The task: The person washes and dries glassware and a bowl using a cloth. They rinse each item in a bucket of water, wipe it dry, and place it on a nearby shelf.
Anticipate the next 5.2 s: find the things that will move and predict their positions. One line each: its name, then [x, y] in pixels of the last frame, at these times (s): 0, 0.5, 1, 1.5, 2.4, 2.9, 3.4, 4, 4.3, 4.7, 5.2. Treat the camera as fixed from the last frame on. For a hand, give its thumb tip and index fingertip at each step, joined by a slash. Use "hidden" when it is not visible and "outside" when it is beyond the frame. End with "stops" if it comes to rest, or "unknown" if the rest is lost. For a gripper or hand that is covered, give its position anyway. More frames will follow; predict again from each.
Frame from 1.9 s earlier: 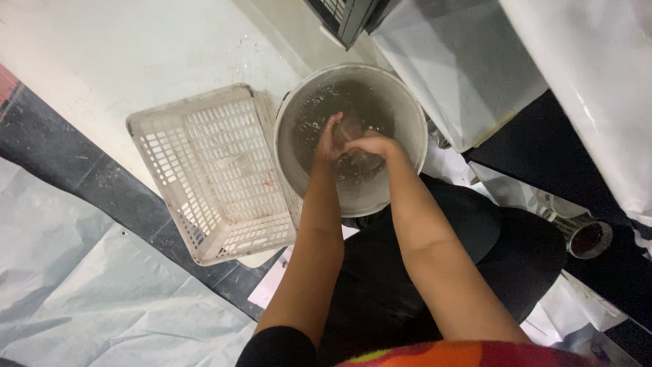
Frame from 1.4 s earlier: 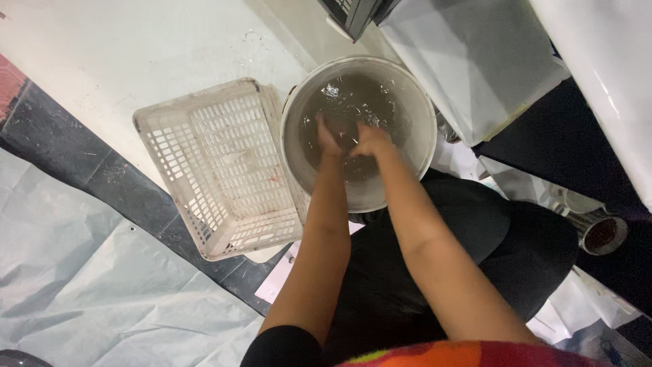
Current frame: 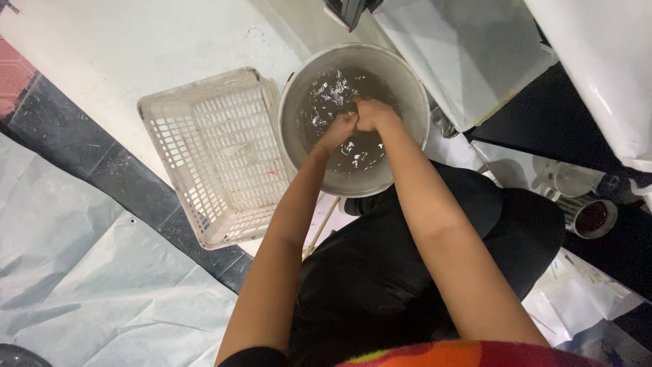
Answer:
tall clear drinking glass: [350, 112] [353, 120] [352, 132] [355, 130] [359, 124] [368, 120] [362, 115] [370, 115] [356, 106] [360, 106] [369, 113]
left hand: [360, 109]/[359, 123] [360, 126]/[363, 121] [351, 133]/[351, 129] [346, 136]/[347, 133] [371, 127]/[372, 119] [373, 120]/[380, 114] [343, 128]/[353, 111] [376, 100]/[383, 94] [364, 97]/[365, 89] [363, 117]/[363, 102] [366, 133]/[371, 114]
right hand: [356, 123]/[355, 99] [365, 126]/[365, 126] [355, 141]/[355, 150] [361, 118]/[355, 122] [366, 106]/[366, 120] [380, 96]/[366, 107] [355, 101]/[367, 109] [377, 91]/[366, 101] [361, 86]/[368, 98] [351, 95]/[382, 91] [366, 97]/[376, 111]

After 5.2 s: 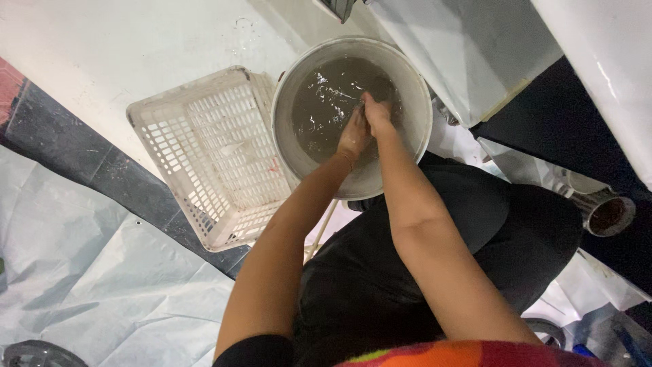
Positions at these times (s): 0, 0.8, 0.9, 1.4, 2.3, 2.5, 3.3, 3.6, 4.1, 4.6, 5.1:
tall clear drinking glass: [367, 105] [362, 110] [361, 115] [357, 113] [365, 103] [360, 109] [348, 113] [354, 100] [369, 98] [371, 105] [357, 132]
left hand: [364, 126]/[369, 107] [371, 113]/[369, 106] [371, 113]/[367, 108] [373, 101]/[371, 101] [361, 120]/[368, 95] [339, 145]/[344, 127] [328, 136]/[322, 128] [330, 116]/[324, 96] [314, 113]/[313, 95] [334, 132]/[329, 97] [396, 146]/[363, 120]
right hand: [363, 88]/[374, 102] [363, 88]/[356, 99] [362, 94]/[356, 104] [356, 95]/[350, 106] [355, 84]/[383, 95] [365, 84]/[386, 99] [364, 88]/[373, 99] [378, 75]/[364, 88] [387, 79]/[412, 88] [356, 135]/[409, 96] [399, 245]/[434, 197]

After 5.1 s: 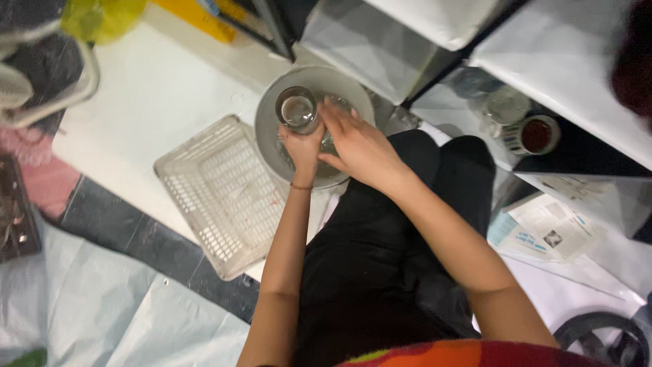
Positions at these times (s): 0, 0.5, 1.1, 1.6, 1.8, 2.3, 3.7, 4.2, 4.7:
tall clear drinking glass: [297, 110] [373, 83] [360, 81] hidden hidden hidden [344, 121] [356, 118] [343, 144]
maroon cloth: [634, 66] outside [419, 134] [346, 113] [326, 117] [329, 135] [321, 153] [334, 135] [320, 161]
left hand: [327, 115]/[301, 103] [397, 101]/[374, 66] [383, 105]/[364, 73] [344, 130]/[333, 110] [342, 133]/[330, 112] [366, 137]/[352, 107] [330, 163]/[314, 112] [340, 153]/[311, 129] [351, 197]/[329, 114]
right hand: [323, 159]/[324, 106] outside [465, 82]/[474, 72] [413, 97]/[422, 70] [380, 89]/[393, 61] [329, 129]/[337, 103] [318, 143]/[344, 103] [327, 126]/[360, 101] [332, 177]/[328, 122]

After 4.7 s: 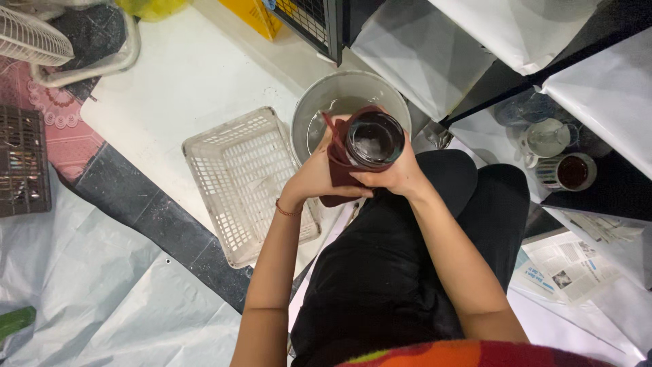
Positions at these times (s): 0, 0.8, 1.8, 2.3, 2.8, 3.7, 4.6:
tall clear drinking glass: [371, 143] [368, 134] [407, 118] [402, 121] [353, 136] [343, 146] [346, 155]
maroon cloth: [344, 158] [348, 147] [379, 136] [368, 153] [385, 111] [394, 154] [371, 167]
left hand: [371, 195]/[363, 112] [381, 175]/[346, 122] [388, 169]/[353, 118] [371, 200]/[339, 112] [394, 143]/[360, 98] [299, 121]/[308, 112] [304, 129]/[312, 126]
right hand: [355, 174]/[359, 121] [344, 160]/[364, 109] [372, 133]/[408, 107] [364, 157]/[380, 119] [350, 153]/[371, 110] [407, 147]/[412, 131] [367, 214]/[373, 176]

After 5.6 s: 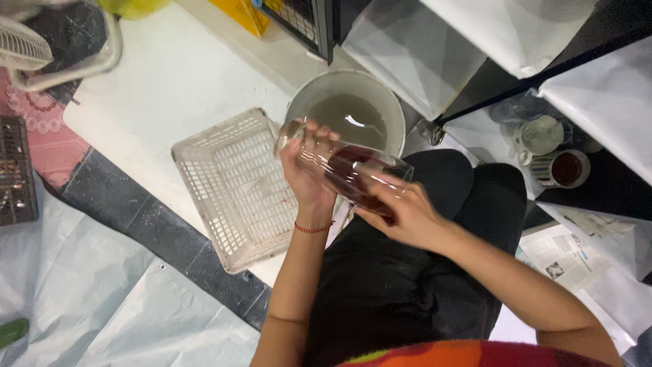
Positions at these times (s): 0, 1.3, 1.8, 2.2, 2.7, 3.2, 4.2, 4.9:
tall clear drinking glass: [344, 166] [358, 156] [384, 174] [389, 170] [390, 170] [386, 172] [353, 159] [382, 180]
maroon cloth: [361, 177] [403, 186] [375, 160] [373, 151] [376, 156] [369, 153] [394, 193] [380, 184]
left hand: [296, 144]/[298, 123] [316, 122]/[329, 119] [355, 140]/[365, 129] [370, 146]/[352, 113] [376, 138]/[365, 118] [374, 143]/[360, 109] [318, 133]/[321, 121] [362, 153]/[363, 112]
right hand: [363, 206]/[363, 176] [415, 206]/[420, 187] [392, 198]/[367, 174] [390, 193]/[369, 169] [393, 197]/[384, 164] [380, 189]/[377, 158] [415, 227]/[408, 190] [390, 178]/[377, 162]

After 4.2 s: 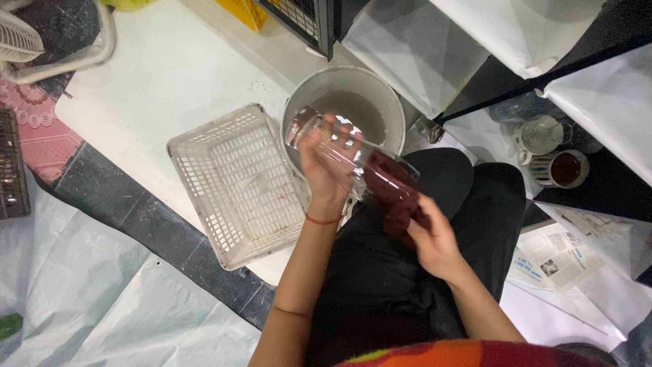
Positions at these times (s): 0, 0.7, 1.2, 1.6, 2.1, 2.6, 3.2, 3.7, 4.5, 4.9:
tall clear drinking glass: [351, 158] [380, 180] [368, 168] [367, 170] [351, 161] [350, 166] [370, 135] [381, 130] [396, 186] [433, 182]
maroon cloth: [392, 193] [378, 184] [389, 200] [383, 173] [379, 192] [391, 178] [413, 149] [402, 147] [415, 119] [464, 223]
left hand: [316, 132]/[319, 119] [360, 152]/[362, 111] [343, 135]/[357, 126] [346, 134]/[360, 134] [316, 130]/[325, 116] [331, 131]/[343, 122] [381, 204]/[345, 132] [371, 171]/[357, 132] [371, 193]/[382, 167] [411, 200]/[415, 163]
right hand: [413, 226]/[407, 190] [389, 178]/[375, 161] [389, 238]/[384, 168] [377, 210]/[359, 179] [377, 204]/[375, 172] [373, 199]/[392, 167] [400, 157]/[412, 145] [395, 176]/[396, 160] [430, 107]/[418, 111] [438, 227]/[485, 186]

